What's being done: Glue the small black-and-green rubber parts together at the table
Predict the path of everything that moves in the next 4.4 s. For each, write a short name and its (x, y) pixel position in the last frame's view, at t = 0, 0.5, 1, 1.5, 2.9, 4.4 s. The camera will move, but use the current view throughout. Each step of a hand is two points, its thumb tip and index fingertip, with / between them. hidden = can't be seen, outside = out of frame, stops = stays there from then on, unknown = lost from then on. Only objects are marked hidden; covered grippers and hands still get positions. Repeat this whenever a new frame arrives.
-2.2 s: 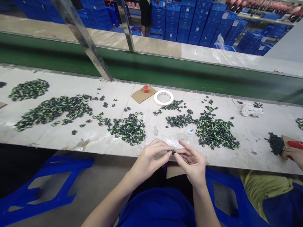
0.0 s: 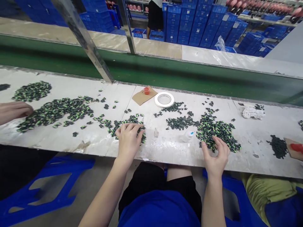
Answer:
glue bottle with blue tip: (188, 136) (189, 142) (204, 152) (190, 146) (188, 145) (191, 134)
left hand: (143, 129)/(145, 128) (146, 128)/(145, 130) (168, 144)/(170, 148) (167, 143)/(169, 141) (167, 143)/(168, 141) (171, 142)/(175, 141)
right hand: (203, 143)/(210, 137) (182, 142)/(188, 140) (201, 151)/(202, 148) (188, 141)/(188, 146) (185, 141)/(185, 146) (177, 142)/(174, 143)

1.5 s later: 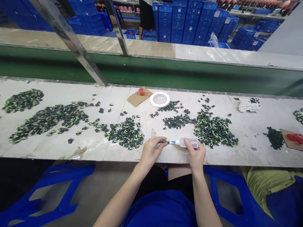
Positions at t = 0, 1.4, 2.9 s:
glue bottle with blue tip: (187, 143) (186, 143) (188, 131)
right hand: (185, 139)/(186, 144) (183, 139)/(183, 144) (174, 141)/(172, 141)

